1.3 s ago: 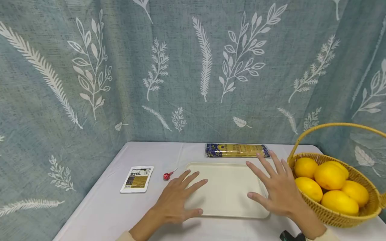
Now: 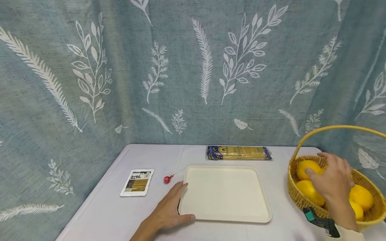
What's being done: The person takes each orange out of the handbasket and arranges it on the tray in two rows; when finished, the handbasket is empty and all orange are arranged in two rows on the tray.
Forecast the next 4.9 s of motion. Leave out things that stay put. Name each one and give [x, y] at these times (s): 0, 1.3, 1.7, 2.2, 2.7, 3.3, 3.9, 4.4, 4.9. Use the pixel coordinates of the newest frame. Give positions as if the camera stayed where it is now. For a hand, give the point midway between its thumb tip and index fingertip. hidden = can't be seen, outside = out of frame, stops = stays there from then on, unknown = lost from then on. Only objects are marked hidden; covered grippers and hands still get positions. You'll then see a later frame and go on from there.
orange: hidden [330, 176] [325, 170] [299, 163] [245, 162] [216, 166] [197, 172] stops
right hand: [302, 158] [313, 168] [311, 162] [284, 154] [233, 155] [206, 159] [187, 164] [186, 162] [195, 161]

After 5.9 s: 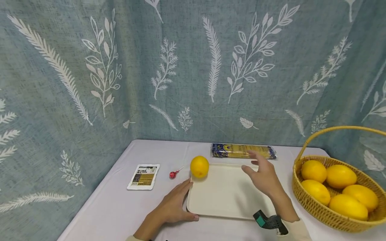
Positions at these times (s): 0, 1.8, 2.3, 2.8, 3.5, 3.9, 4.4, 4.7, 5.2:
orange: [315, 192] hidden [315, 191] [311, 182] [307, 169] [300, 162] [271, 156] [251, 160] [237, 166]
right hand: [236, 156] [292, 173] [293, 174] [299, 163] [298, 151] [288, 149] [260, 146] [239, 156] [226, 163]

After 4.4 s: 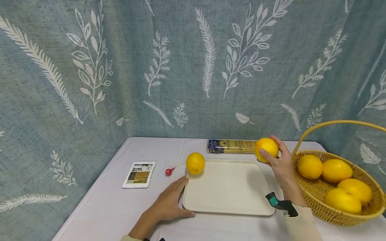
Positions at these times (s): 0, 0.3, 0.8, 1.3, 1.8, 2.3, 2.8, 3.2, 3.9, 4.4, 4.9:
orange: [266, 150] [246, 155] [232, 161] [226, 163] stops
orange: [310, 167] [310, 167] [310, 167] [310, 167] [310, 167] [310, 167] [310, 167] [309, 166] [303, 168] [303, 174] [303, 173]
right hand: [255, 141] [235, 151] [222, 159] [217, 160] [219, 159] [238, 153] [287, 154] [306, 155] [294, 162] stops

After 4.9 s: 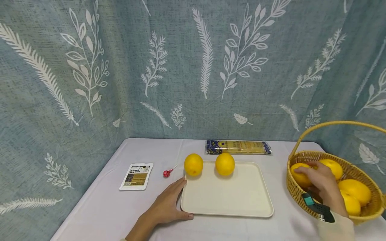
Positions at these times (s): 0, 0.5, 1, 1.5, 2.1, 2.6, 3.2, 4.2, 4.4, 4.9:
orange: [302, 174] [309, 165] [295, 157] [271, 156] [254, 164] stops
right hand: [292, 163] [300, 158] [285, 150] [261, 151] [244, 161] [245, 161] [247, 160] [284, 153] [300, 152] [313, 153]

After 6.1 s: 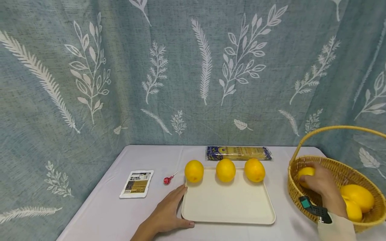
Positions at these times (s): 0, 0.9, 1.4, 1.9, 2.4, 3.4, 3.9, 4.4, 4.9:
orange: [308, 177] [306, 163] [276, 158] [251, 158] [225, 172] [194, 202] stops
right hand: [294, 168] [294, 156] [265, 152] [241, 153] [215, 167] [185, 196] stops

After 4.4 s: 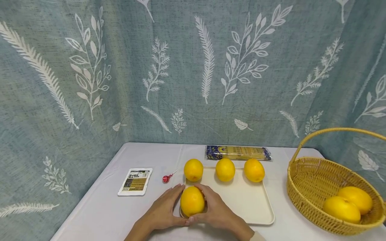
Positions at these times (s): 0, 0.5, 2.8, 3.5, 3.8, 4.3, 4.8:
orange: [341, 210] [341, 210] [311, 193] [310, 187] [311, 181] [302, 174] [285, 170]
right hand: [183, 197] [183, 197] [288, 183] [293, 175] [295, 169] [286, 163] [270, 162]

